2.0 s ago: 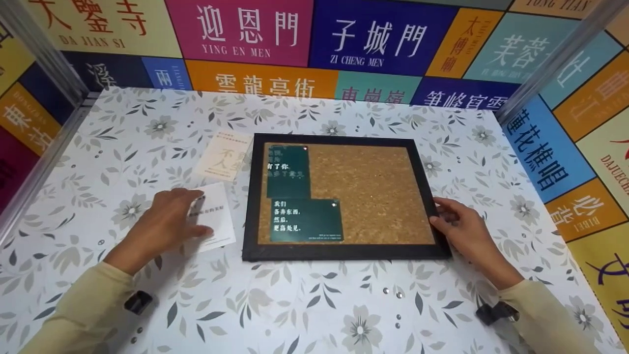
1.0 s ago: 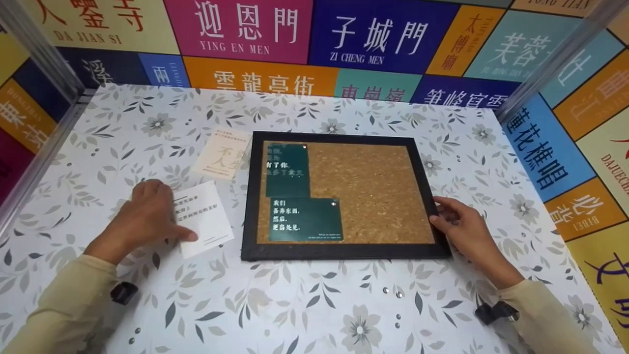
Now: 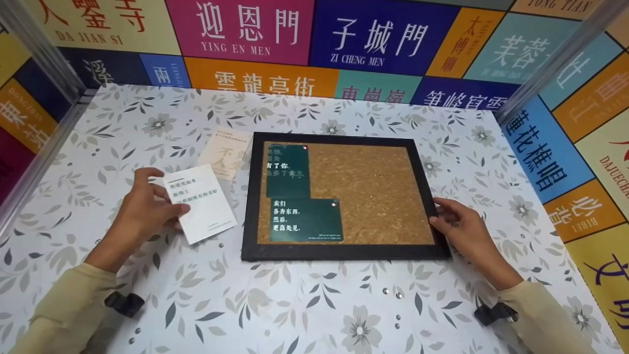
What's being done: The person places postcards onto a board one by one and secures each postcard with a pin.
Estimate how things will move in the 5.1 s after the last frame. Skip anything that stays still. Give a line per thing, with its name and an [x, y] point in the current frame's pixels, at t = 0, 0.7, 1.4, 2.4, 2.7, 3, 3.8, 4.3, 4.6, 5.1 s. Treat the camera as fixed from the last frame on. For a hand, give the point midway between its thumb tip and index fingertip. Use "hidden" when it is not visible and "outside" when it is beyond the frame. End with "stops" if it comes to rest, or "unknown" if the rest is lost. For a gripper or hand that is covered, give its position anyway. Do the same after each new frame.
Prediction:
white postcard with black text: [200, 204] [209, 189] [206, 180] [234, 171] [246, 167] [259, 167] [278, 162] [292, 161] [301, 161] [314, 163]
left hand: [183, 185] [192, 169] [186, 161] [216, 154] [227, 150] [242, 148] [263, 142] [278, 140] [288, 140] [303, 142]

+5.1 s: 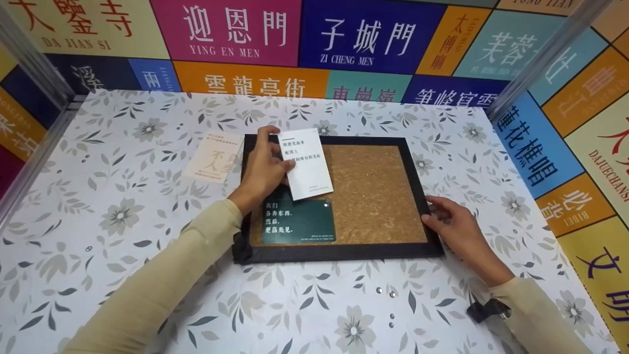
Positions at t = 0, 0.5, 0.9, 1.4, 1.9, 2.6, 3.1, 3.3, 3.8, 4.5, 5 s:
white postcard with black text: [306, 164] [319, 165] [327, 166] [325, 167] stops
left hand: [294, 143] [310, 143] [318, 144] [316, 145] [318, 158] [317, 160] [317, 155] [317, 162] [319, 176] [319, 186] [322, 182]

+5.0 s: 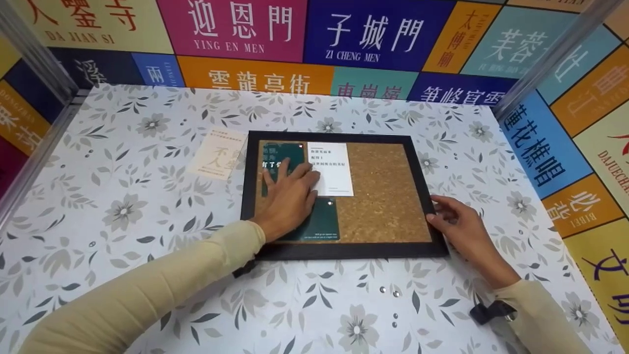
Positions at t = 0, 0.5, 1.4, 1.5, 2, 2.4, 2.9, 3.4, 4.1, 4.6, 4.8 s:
right hand: [435, 201] [435, 201] [436, 208] [433, 212] [412, 239] [403, 252] [395, 269] [391, 290] [390, 292] [390, 288] [391, 285]

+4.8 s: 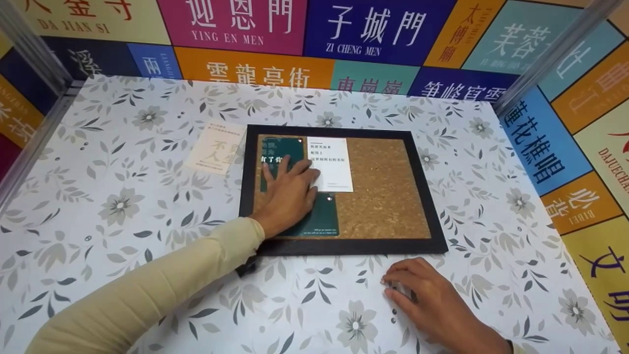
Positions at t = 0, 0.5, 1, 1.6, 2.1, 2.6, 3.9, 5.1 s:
silver thumbtack: [384, 283] [382, 281] [381, 274] [377, 246] [376, 226] [372, 206] [361, 166] [349, 148]
right hand: [390, 281] [387, 276] [387, 271] [383, 243] [381, 223] [377, 204] [367, 164] [356, 145]

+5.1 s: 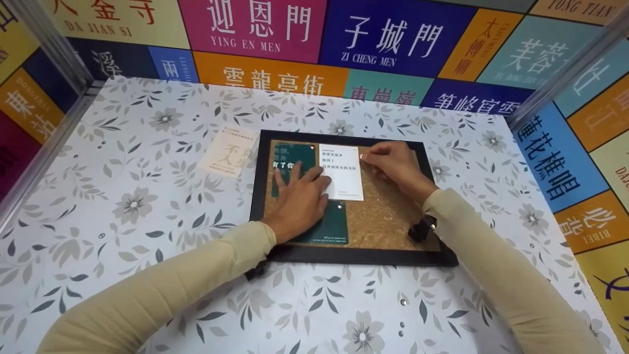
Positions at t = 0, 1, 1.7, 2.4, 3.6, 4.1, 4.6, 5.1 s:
right hand: [368, 154] [362, 145] [362, 148] [361, 146] [368, 153] [399, 159] [422, 171] [440, 186]

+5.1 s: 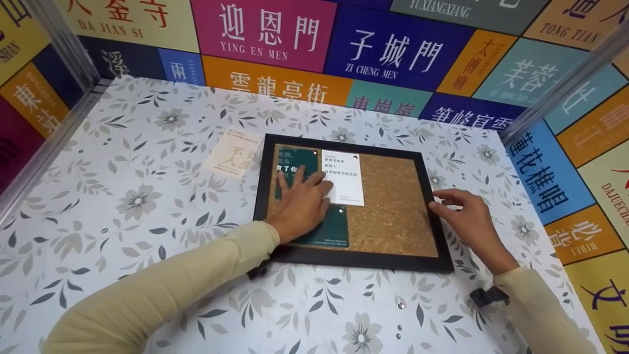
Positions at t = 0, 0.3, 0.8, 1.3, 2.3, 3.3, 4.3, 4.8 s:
left hand: [337, 188] [337, 189] [336, 189] [337, 189] [334, 186] [284, 150] [241, 150] [237, 155]
right hand: [437, 194] [444, 204] [445, 220] stops

